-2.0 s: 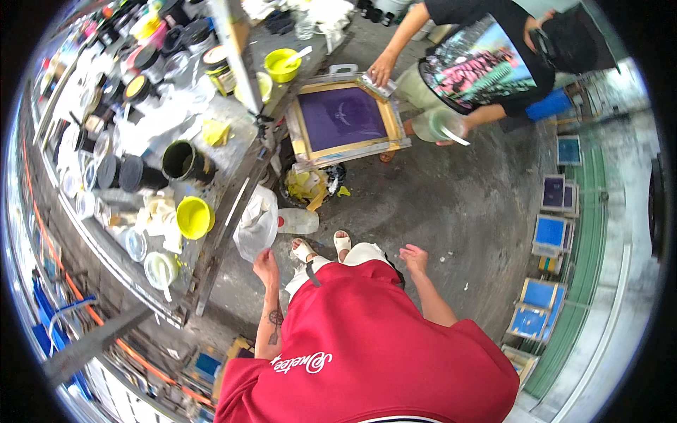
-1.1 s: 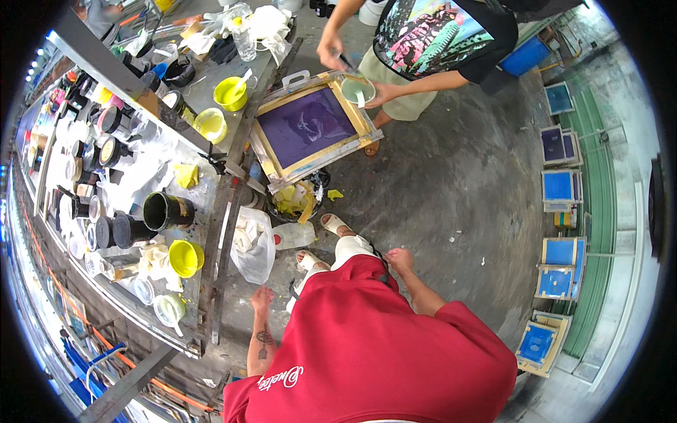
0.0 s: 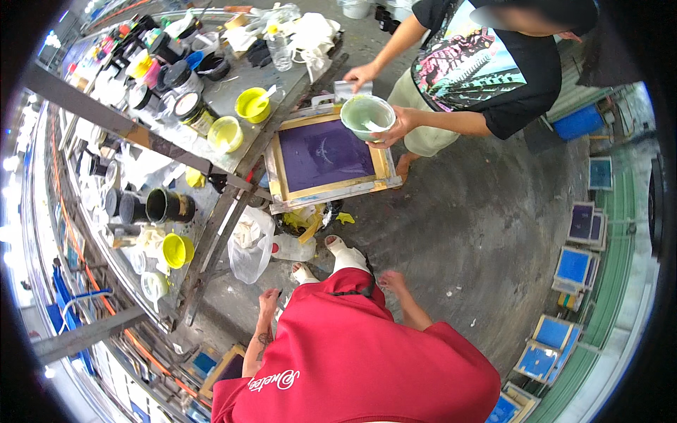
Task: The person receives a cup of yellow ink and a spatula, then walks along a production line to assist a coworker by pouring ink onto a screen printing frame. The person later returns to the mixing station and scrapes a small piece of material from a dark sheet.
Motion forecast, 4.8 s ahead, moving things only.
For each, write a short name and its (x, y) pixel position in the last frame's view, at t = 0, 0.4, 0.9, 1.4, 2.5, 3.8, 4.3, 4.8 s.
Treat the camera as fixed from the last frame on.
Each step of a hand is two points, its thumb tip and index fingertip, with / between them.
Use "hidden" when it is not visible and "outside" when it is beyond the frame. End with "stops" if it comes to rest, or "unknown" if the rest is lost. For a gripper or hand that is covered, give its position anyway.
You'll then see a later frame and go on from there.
left hand: (276, 289)/(278, 289) (276, 291)/(275, 290) (277, 293)/(273, 291) (275, 294)/(270, 291) (271, 284)/(265, 280) (275, 283)/(269, 279) (270, 304)/(266, 301) (278, 303)/(273, 300)
right hand: (380, 274)/(378, 274) (383, 271)/(379, 272) (381, 271)/(379, 270) (378, 271)/(377, 271) (375, 278)/(372, 281) (376, 290)/(373, 290) (374, 303)/(372, 306) (377, 298)/(377, 298)

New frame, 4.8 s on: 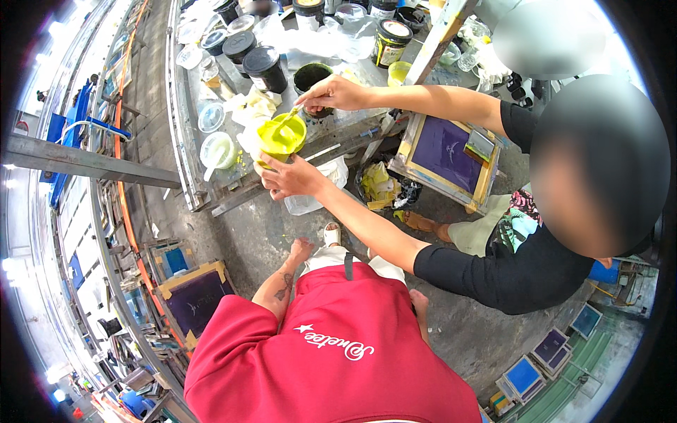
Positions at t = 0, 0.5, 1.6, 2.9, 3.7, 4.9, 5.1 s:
left hand: (315, 245)/(310, 239) (316, 242)/(312, 233) (316, 242)/(315, 238) (318, 239)/(319, 237) (319, 236)/(313, 233) (310, 156)/(264, 144) (309, 155)/(265, 141)
right hand: (408, 293)/(408, 293) (396, 285)/(399, 281) (312, 174)/(295, 169) (293, 166)/(266, 166) (295, 170)/(273, 173) (351, 199)/(351, 197) (327, 141)/(332, 140)

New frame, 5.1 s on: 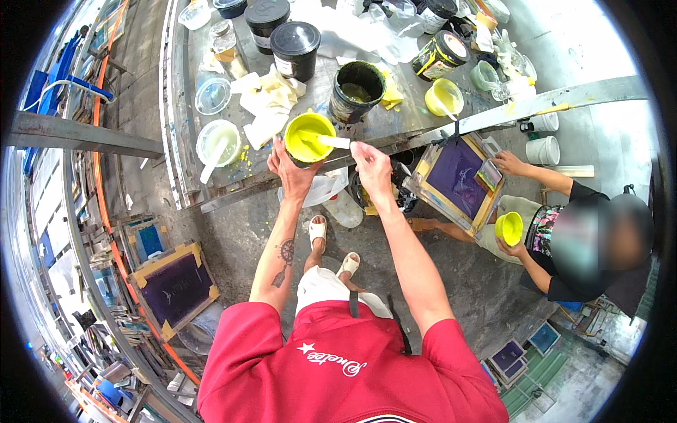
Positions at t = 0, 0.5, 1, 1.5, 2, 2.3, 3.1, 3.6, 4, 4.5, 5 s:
cup of yellow ink: (309, 140) (309, 140) (306, 178) (301, 319) outside outside outside outside outside outside (112, 416)
white plastic spatula: (328, 141) (312, 139) (319, 236) (329, 395) outside outside outside outside outside outside (109, 421)
left hand: (323, 160)/(274, 137) (322, 158)/(279, 133) (318, 193)/(282, 167) (314, 300)/(270, 310) (298, 414)/outside outside outside outside outside outside (116, 412)/(110, 411)
right hand: (352, 150)/(355, 148) (322, 139)/(325, 137) (341, 185)/(339, 183) (324, 318)/(319, 316) outside outside outside outside outside outside (107, 413)/(107, 412)

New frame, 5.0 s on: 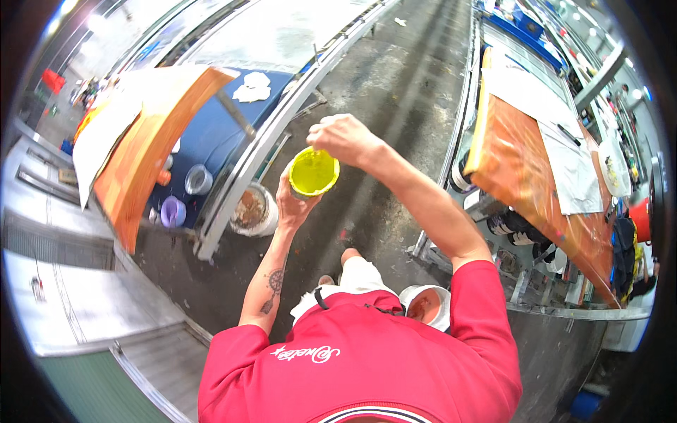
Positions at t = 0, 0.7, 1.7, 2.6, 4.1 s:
cup of yellow ink: (313, 172) (382, 34) outside outside outside
white plastic spatula: (316, 155) (390, 24) outside outside outside
left hand: (321, 190)/(296, 163) (385, 44)/(374, 30) outside outside outside
right hand: (322, 147)/(321, 146) (394, 20)/(396, 22) outside outside outside

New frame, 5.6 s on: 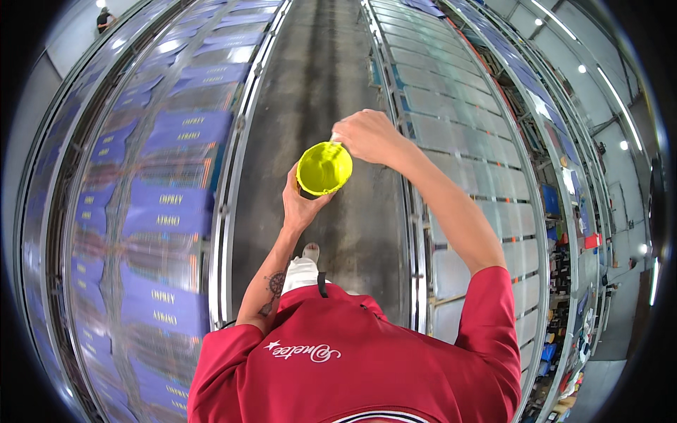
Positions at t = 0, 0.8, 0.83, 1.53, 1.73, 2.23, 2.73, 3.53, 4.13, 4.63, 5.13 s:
cup of yellow ink: (323, 170) (320, 19) (319, 16) outside outside outside outside outside outside stops
white plastic spatula: (331, 149) (325, 6) (322, 4) outside outside outside outside outside stops
left hand: (333, 189)/(303, 161) (326, 25)/(312, 15) (325, 22)/(311, 13) outside outside outside outside outside outside stops
right hand: (336, 147)/(341, 146) (328, 5)/(330, 6) (325, 2)/(328, 4) outside outside outside outside outside outside stops

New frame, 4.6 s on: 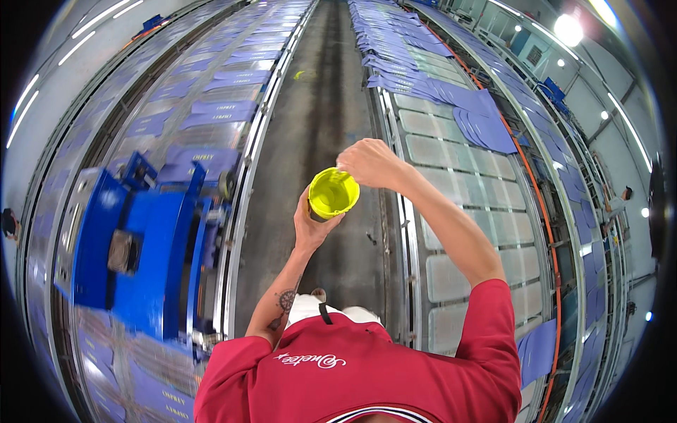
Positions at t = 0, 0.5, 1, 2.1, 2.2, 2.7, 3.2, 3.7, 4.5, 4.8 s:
cup of yellow ink: (332, 194) (324, 83) (323, 42) (327, 9) (327, 7) (329, 1) outside outside outside outside
white plastic spatula: (337, 177) (331, 70) (326, 32) (329, 3) (330, 1) outside outside outside outside outside
left hand: (342, 214)/(314, 185) (329, 94)/(313, 80) (327, 47)/(316, 40) (329, 11)/(322, 7) (330, 10)/(323, 6) (331, 3)/(325, 0) outside outside outside outside
right hand: (341, 173)/(347, 173) (336, 67)/(338, 67) (329, 30)/(331, 31) (331, 1)/(332, 2) outside outside outside outside stops

